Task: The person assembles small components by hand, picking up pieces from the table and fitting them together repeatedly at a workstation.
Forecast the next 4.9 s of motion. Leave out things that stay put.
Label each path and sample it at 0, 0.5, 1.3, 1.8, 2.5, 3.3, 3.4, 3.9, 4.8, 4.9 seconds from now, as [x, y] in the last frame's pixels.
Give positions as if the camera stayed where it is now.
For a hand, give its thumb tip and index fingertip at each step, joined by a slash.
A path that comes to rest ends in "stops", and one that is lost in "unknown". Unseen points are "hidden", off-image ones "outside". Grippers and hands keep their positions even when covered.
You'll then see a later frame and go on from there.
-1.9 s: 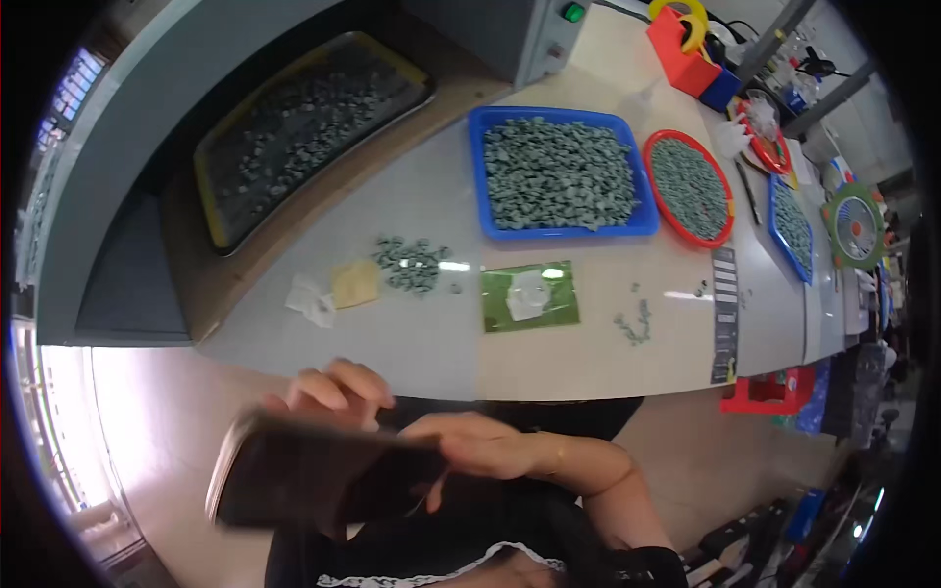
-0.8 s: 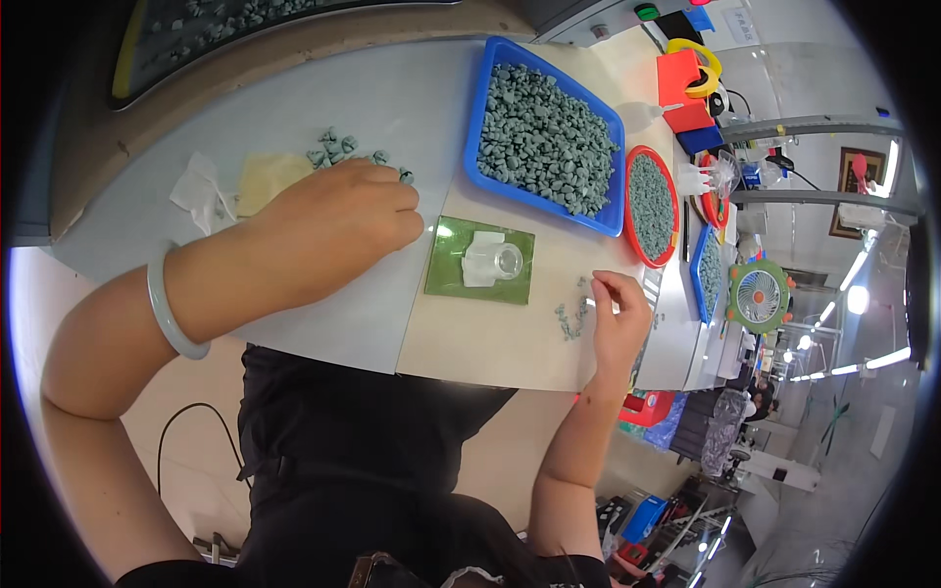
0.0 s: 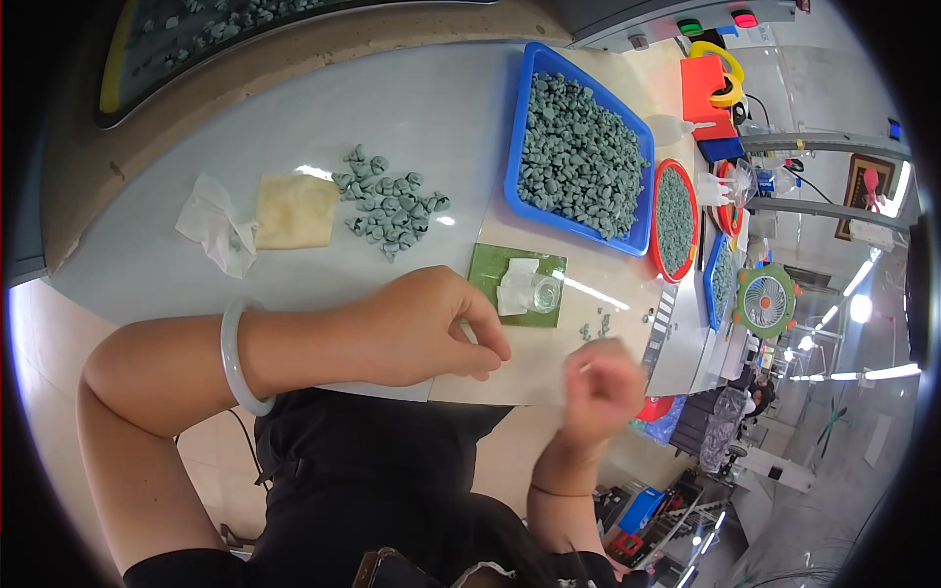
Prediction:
black smartphone: [391, 570] [391, 570] [391, 570] [391, 570] [391, 570] [391, 570] [391, 570] [391, 570] [391, 570] [404, 587]
rounded gray-green component: hidden hidden [500, 340] [501, 341] [508, 354] [511, 370] [509, 373] [540, 350] [561, 255] [561, 255]
left hand: [489, 366]/[488, 357] [489, 367]/[480, 360] [493, 348]/[494, 334] [495, 349]/[500, 331] [498, 362]/[503, 337] [510, 371]/[508, 327] [501, 370]/[510, 315] [486, 353]/[514, 293] [619, 374]/[645, 373] [627, 483]/[652, 492]
right hand: [566, 361]/[591, 358] [500, 361]/[514, 357] [556, 314]/[567, 310] [560, 315]/[568, 307] [507, 356]/[524, 357] [504, 363]/[526, 356] [495, 362]/[512, 347] [537, 340]/[551, 328] [649, 562]/[600, 562] outside

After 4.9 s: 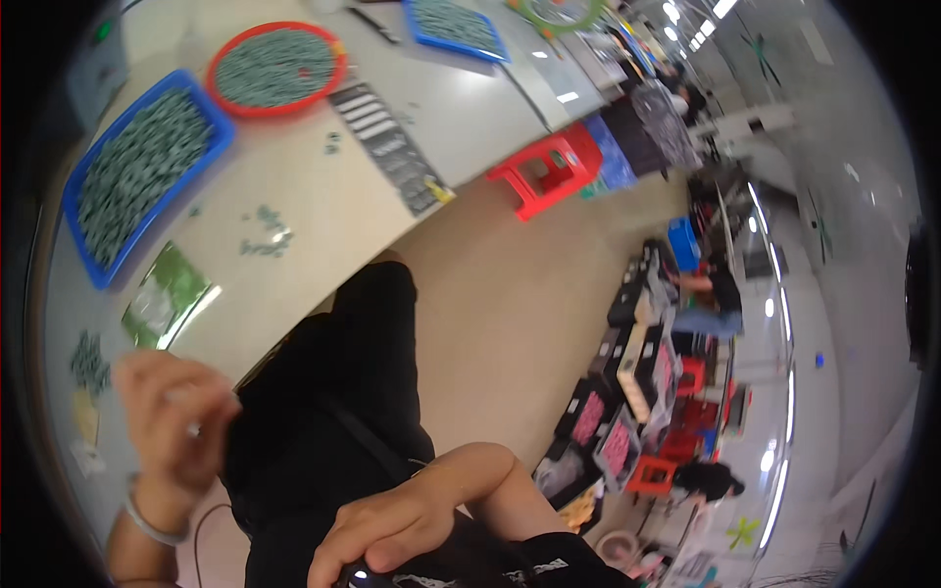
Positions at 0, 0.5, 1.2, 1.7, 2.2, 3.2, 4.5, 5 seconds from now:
black smartphone: [360, 578] [387, 571] [435, 542] [425, 536] [410, 535] [352, 573] stops
rounded gray-green component: [194, 429] [434, 436] [478, 447] [460, 438] hidden hidden hidden hidden
left hand: [217, 393]/[216, 389] [425, 438]/[437, 430] [474, 450]/[481, 440] [457, 441]/[464, 427] [455, 434]/[458, 432] [147, 423]/[145, 414] [99, 417]/[97, 407] [98, 413]/[102, 408]
right hand: [379, 572]/outside [582, 545]/[526, 577] [623, 498]/[596, 506] [628, 488]/[601, 502] [617, 481]/[582, 500] [151, 479]/[163, 478] [139, 255]/[137, 251] [105, 396]/[93, 400]

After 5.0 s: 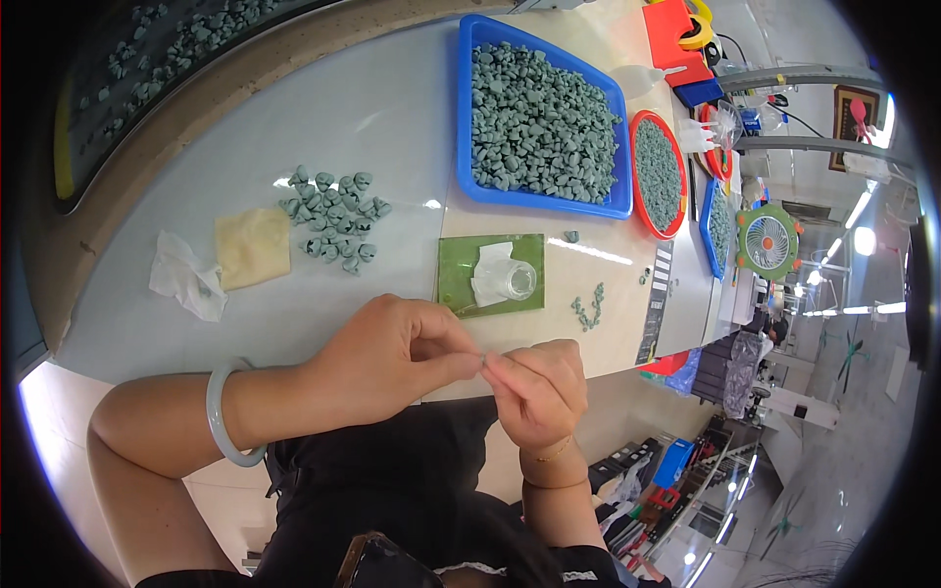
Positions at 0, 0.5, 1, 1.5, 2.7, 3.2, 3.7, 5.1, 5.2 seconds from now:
rounded gray-green component: hidden hidden hidden [463, 338] [477, 357] [614, 185] hidden hidden hidden
left hand: [464, 367]/[467, 363] [456, 375]/[454, 374] [464, 358]/[467, 347] [455, 359]/[461, 332] [466, 374]/[476, 341] [385, 253]/[400, 219] [410, 268]/[430, 254] [443, 365]/[450, 355] [443, 364]/[451, 353]
right hand: [488, 360]/[490, 361] [473, 374]/[485, 361] [537, 301]/[547, 297] [530, 300]/[541, 290] [471, 363]/[484, 352] [610, 194]/[621, 176] [594, 297]/[596, 287] [502, 337]/[512, 330] [517, 321]/[527, 314]

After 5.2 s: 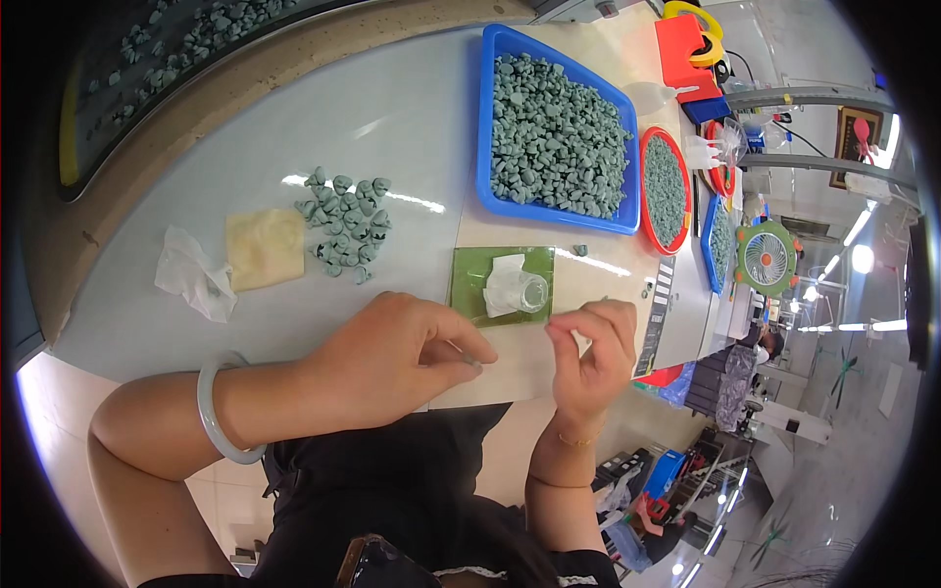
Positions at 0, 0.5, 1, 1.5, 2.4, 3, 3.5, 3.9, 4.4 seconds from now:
rounded gray-green component: [476, 365] [480, 342] [476, 346] [477, 350] [474, 362] [519, 399] [660, 229] hidden hidden
left hand: [461, 375]/[467, 364] [461, 354]/[476, 337] [464, 363]/[471, 337] [473, 365]/[468, 345] [470, 378]/[470, 356] [507, 409]/[516, 345] [464, 381]/[473, 358] [397, 244]/[409, 229] [454, 325]/[469, 308]
right hand: [531, 334]/[543, 328] [542, 310]/[551, 303] [516, 340]/[535, 337] [481, 355]/[492, 353] [484, 360]/[485, 366] [513, 412]/[537, 385] [652, 237]/[665, 217] [641, 260]/[667, 234] [585, 321]/[591, 313]

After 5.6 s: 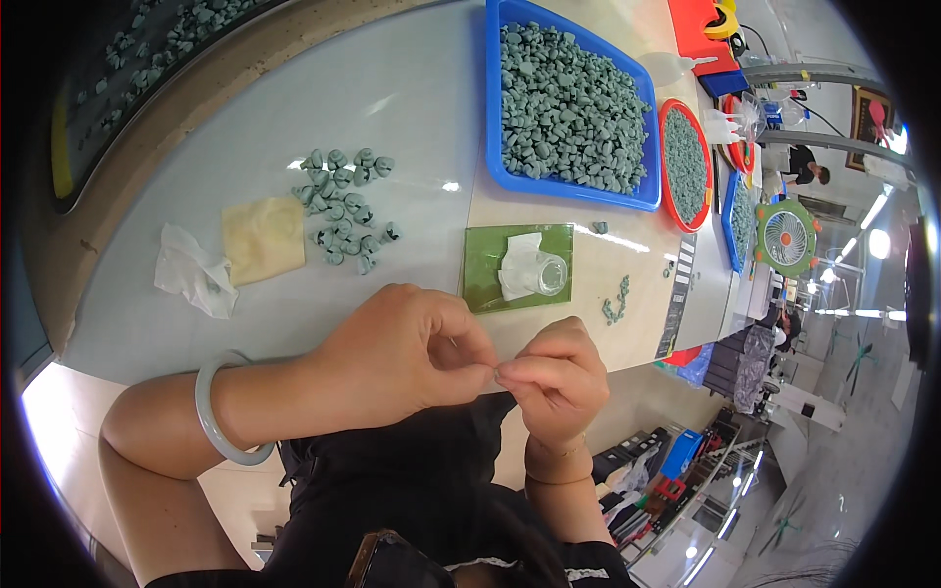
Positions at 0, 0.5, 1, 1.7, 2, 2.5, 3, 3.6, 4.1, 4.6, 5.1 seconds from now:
rounded gray-green component: hidden hidden [487, 341] [491, 335] [493, 333] [498, 340] [492, 344] [491, 351] [526, 354] hidden hidden
tiny gray-green insert: hidden [567, 298] [562, 288] [522, 345] [521, 353] [505, 345] hidden hidden hidden hidden hidden
left hand: [474, 377]/[473, 374] [480, 367]/[484, 353] [477, 356]/[484, 342] [486, 346]/[491, 327] [480, 346]/[491, 323] [481, 354]/[493, 330] [478, 354]/[489, 334] [476, 362]/[487, 344] [493, 370]/[505, 310] [483, 358]/[488, 336] [520, 370]/[529, 343]
right hand: [490, 372]/[500, 370] [564, 304]/[577, 298] [569, 296]/[576, 288] [513, 347]/[529, 341] [512, 353]/[529, 347] [497, 346]/[514, 342] [494, 350]/[498, 343] [493, 355]/[497, 356] [530, 344]/[546, 327] [535, 548]/[484, 471] [570, 533]/[484, 544]

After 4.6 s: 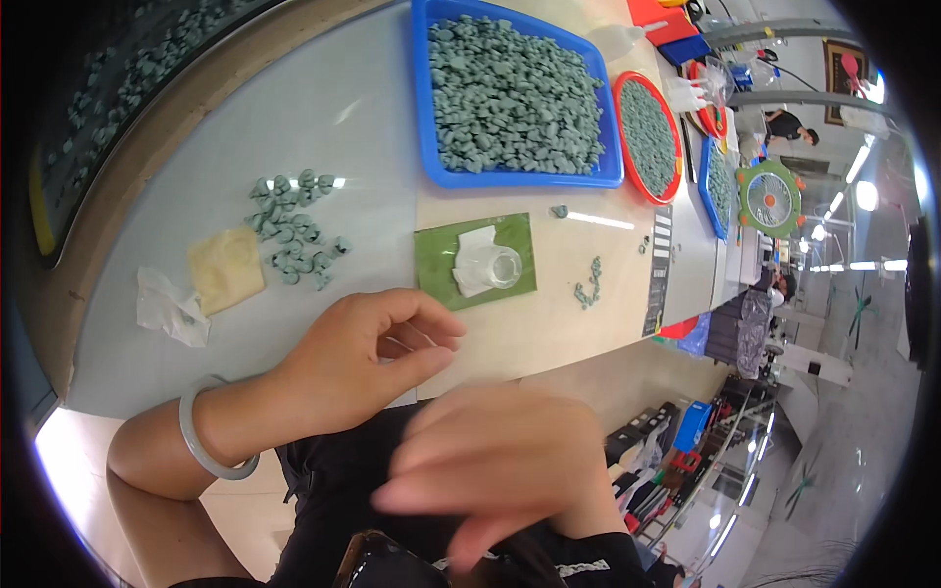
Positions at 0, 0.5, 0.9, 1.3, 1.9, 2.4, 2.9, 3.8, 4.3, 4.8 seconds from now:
black smartphone: [382, 563] [415, 561] [713, 313] [704, 268] stops
tiny gray-green insert: hidden hidden hidden hidden hidden hidden [494, 380] [556, 295] [543, 278] [494, 357]
left hand: [451, 360]/[456, 337] [488, 370]/[496, 342] [507, 391]/[520, 361] [465, 383]/[476, 376] [386, 257]/[402, 253] [475, 378]/[490, 367] [481, 389]/[484, 375] [475, 376]/[483, 345] [464, 365]/[470, 326] [467, 378]/[467, 338]
right hand: [500, 549]/[445, 475] [551, 530]/[473, 543] [723, 350]/[716, 328] [721, 305]/[725, 299] [629, 299]/[634, 297] [559, 351]/[563, 346] [498, 383]/[505, 366] [556, 304]/[574, 300] [549, 292]/[564, 282] [494, 357]/[514, 353]

